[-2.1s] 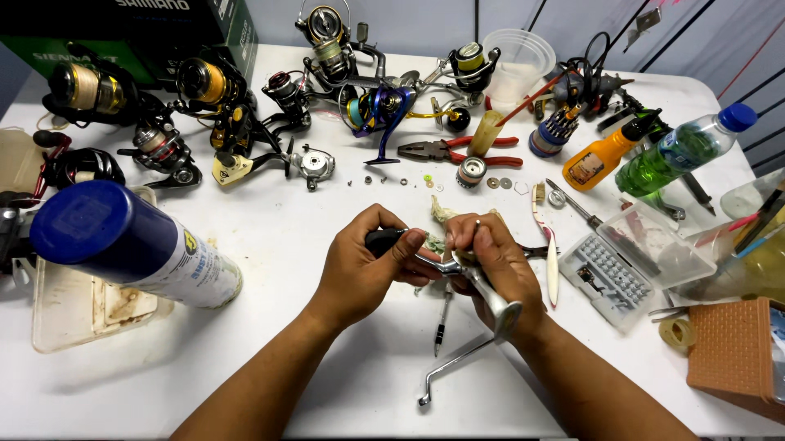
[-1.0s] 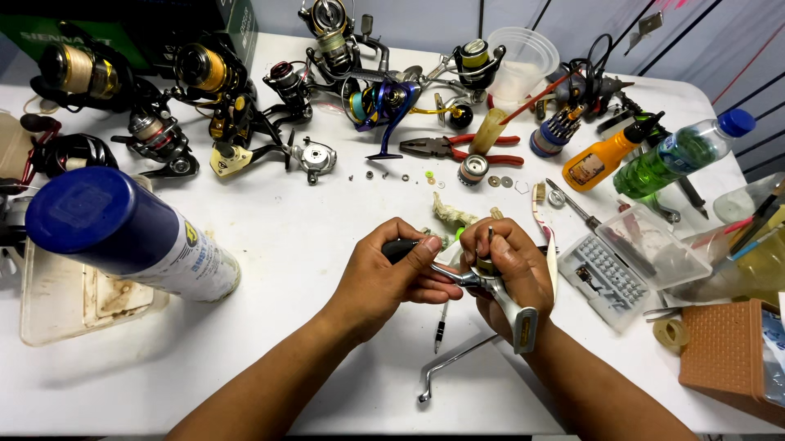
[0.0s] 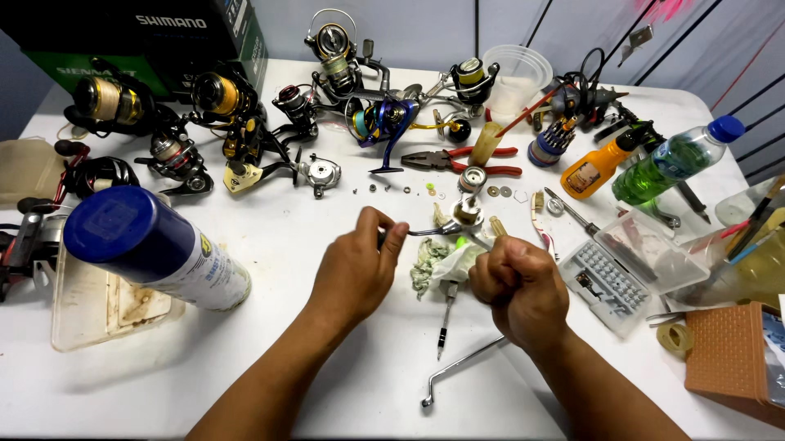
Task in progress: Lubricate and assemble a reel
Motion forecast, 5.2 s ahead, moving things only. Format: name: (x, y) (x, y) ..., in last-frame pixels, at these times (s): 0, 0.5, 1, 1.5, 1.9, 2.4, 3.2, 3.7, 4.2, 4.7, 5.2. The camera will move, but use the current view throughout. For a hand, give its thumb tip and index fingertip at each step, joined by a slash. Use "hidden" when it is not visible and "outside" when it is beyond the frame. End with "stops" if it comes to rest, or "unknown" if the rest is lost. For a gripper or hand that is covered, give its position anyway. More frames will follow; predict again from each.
silver reel body with black crank knob: (466, 223) (466, 223) (469, 228) (474, 224) (489, 224) (476, 227) (432, 245) (404, 249) (415, 256) (414, 258) (420, 262)
orange oil bottle with black nozzle: (597, 165) (597, 165) (597, 165) (597, 165) (597, 165) (597, 165) (597, 165) (597, 165) (593, 158) (556, 187) (483, 227)
left hand: (404, 224)/(387, 234) (432, 298)/(427, 303) (429, 297)/(421, 304) (405, 256)/(405, 254) (409, 242)/(406, 258) (401, 245)/(390, 249) (429, 242)/(435, 196) (391, 213)/(417, 216) (401, 226)/(433, 227) (402, 226)/(439, 237) (404, 231)/(440, 239)
right hand: (518, 242)/(513, 280) (514, 234)/(514, 275) (526, 221)/(517, 271) (535, 233)/(527, 279) (569, 253)/(553, 299) (530, 266)/(528, 303) (491, 256)/(467, 302) (589, 167)/(644, 130) (577, 164)/(612, 166) (536, 202)/(558, 170) (491, 232)/(486, 202)

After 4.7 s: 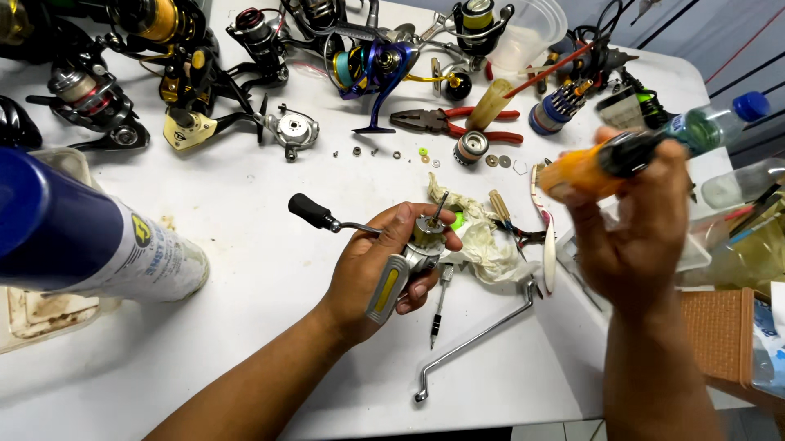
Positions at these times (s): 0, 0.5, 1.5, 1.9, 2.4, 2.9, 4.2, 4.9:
orange oil bottle with black nozzle: (597, 169) (501, 207) (503, 208) (500, 211) (503, 210) (501, 210) (503, 212) (562, 191)
left hand: (409, 208)/(451, 222) (410, 214)/(449, 223) (410, 214)/(440, 213) (410, 213)/(446, 217) (408, 213)/(445, 211) stops
right hand: (573, 186)/(603, 149) (512, 217)/(510, 182) (517, 214)/(509, 184) (522, 217)/(509, 188) (525, 216)/(513, 185) (532, 211)/(513, 186) (544, 209)/(515, 189) (553, 204)/(587, 164)

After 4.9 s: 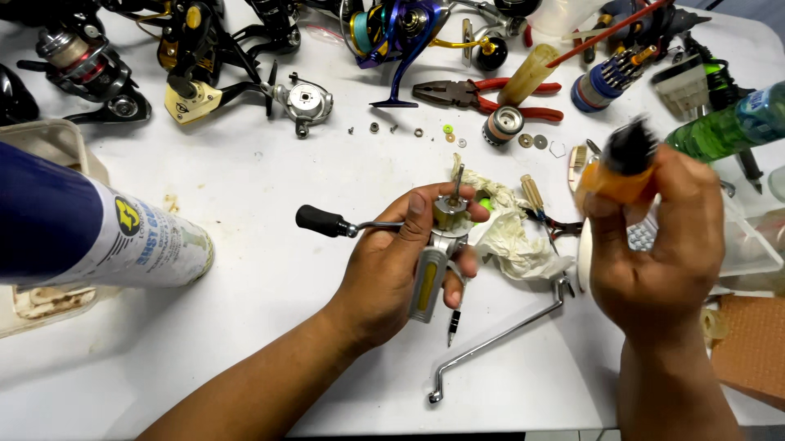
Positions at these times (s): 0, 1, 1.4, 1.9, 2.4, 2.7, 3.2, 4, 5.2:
silver reel body with black crank knob: (445, 235) (436, 228) (451, 237) (523, 223) (539, 214) (521, 231) (517, 232) (506, 241) (506, 239)
orange oil bottle with black nozzle: (617, 181) (678, 125) stops
left hand: (425, 195)/(471, 196) (427, 218)/(455, 172) (448, 234)/(467, 186) (493, 275)/(476, 232) (471, 293)/(436, 295) (444, 219)/(420, 203) (438, 224)/(421, 214) (464, 339)/(403, 336) (460, 344)/(402, 337)
right hand: (601, 195)/(648, 148) (736, 144)/outside (549, 293)/(492, 346) (620, 247)/(576, 305) (651, 256)/(597, 311) (613, 272)/(572, 325) (605, 281)/(571, 331) (593, 285)/(560, 334) (600, 275)/(562, 327)

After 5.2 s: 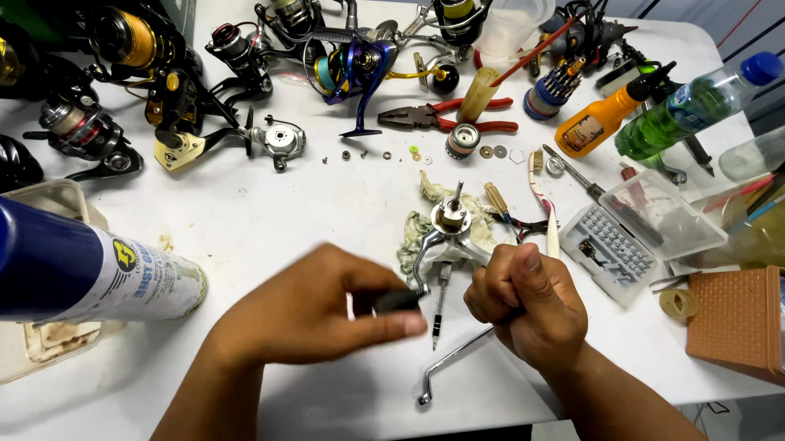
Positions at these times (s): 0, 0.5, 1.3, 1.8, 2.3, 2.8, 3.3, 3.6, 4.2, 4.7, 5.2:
silver reel body with black crank knob: (450, 230) (469, 218) (463, 220) (463, 219) (457, 224) (453, 229) (474, 215) (475, 213) (457, 243) (422, 285) (434, 272)
crumpled white tissue: (451, 249) (451, 249) (451, 249) (451, 249) (451, 249) (451, 249) (451, 249) (451, 249) (426, 188) (441, 239) (406, 207)
left hand: (420, 327)/(370, 328) (381, 251)/(381, 249) (384, 226)/(376, 195) (373, 223)/(368, 207) (390, 296)/(395, 284) (411, 288)/(408, 273) (393, 227)/(385, 218) (387, 210)/(363, 188) (395, 201)/(395, 197) (418, 266)/(392, 227) (388, 215)/(382, 191)
right hand: (530, 251)/(511, 303) (558, 242)/(529, 292) (547, 245)/(523, 296) (547, 243)/(522, 293) (535, 244)/(515, 296) (524, 240)/(507, 293) (565, 230)/(537, 286) (569, 231)/(541, 283) (568, 234)/(547, 304) (515, 264)/(521, 324) (535, 252)/(534, 315)

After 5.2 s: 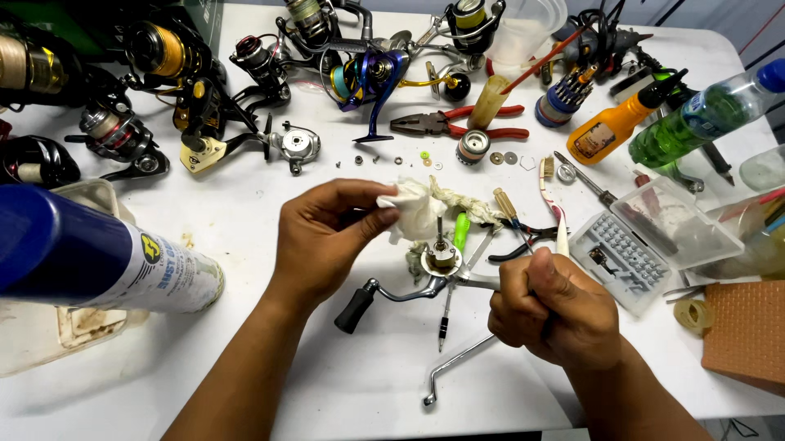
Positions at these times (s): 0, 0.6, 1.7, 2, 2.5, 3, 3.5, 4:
silver reel body with black crank knob: (440, 272) (444, 271) (483, 222) (495, 209) (477, 222) (472, 206) (374, 209) (363, 200)
crumpled white tissue: (413, 208) (424, 236) (424, 258) (424, 258) (424, 258) (424, 258) (424, 258) (425, 224)
left hand: (397, 216)/(392, 193) (426, 264)/(440, 252) (410, 215)/(398, 208) (448, 286)/(441, 277) (399, 227)/(384, 212) (441, 244)/(419, 203) (347, 185)/(373, 161) (332, 179)/(367, 157)
right hand: (540, 254)/(538, 316) (535, 253)/(532, 315) (589, 229)/(554, 291) (578, 246)/(545, 291) (571, 244)/(541, 293) (556, 225)/(513, 270) (427, 262)/(427, 205) (461, 236)/(444, 225)

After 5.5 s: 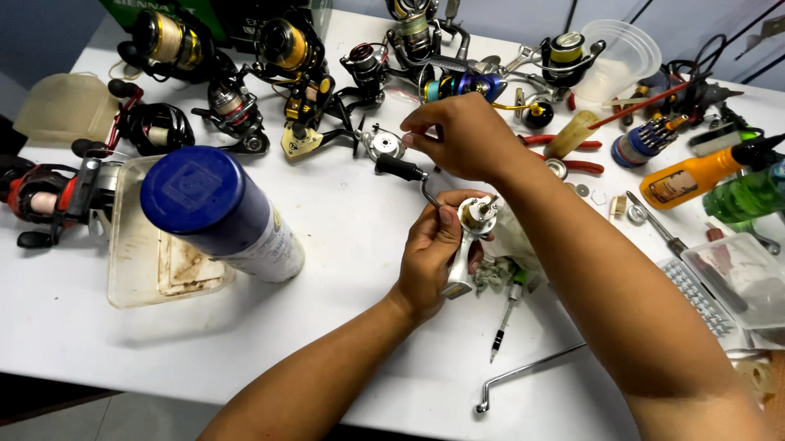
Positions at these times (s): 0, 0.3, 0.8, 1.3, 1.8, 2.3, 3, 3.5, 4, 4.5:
silver reel body with black crank knob: (472, 227) (461, 217) (460, 214) (465, 226) (484, 246) (477, 245) (491, 258) (488, 254) (484, 266) (491, 280)
silver reel rotor: (385, 143) (372, 133) (380, 118) (544, 162) (545, 223) (555, 222) (558, 229) (551, 238) (524, 260) (524, 280)
left hand: (446, 204)/(484, 195) (432, 197)/(471, 185) (429, 194)/(467, 183) (444, 203)/(476, 189) (470, 220)/(496, 223) (463, 213)/(500, 226) (481, 224)/(515, 241) (476, 224)/(509, 238) (488, 225)/(522, 243) (494, 240)/(511, 259)
right hand: (410, 140)/(405, 130) (380, 149)/(383, 140) (380, 123)/(376, 111) (561, 141)/(522, 152) (573, 211)/(526, 201) (595, 209)/(541, 192) (602, 219)/(544, 202) (579, 249)/(558, 208) (534, 284)/(547, 225) (525, 309)/(558, 251)

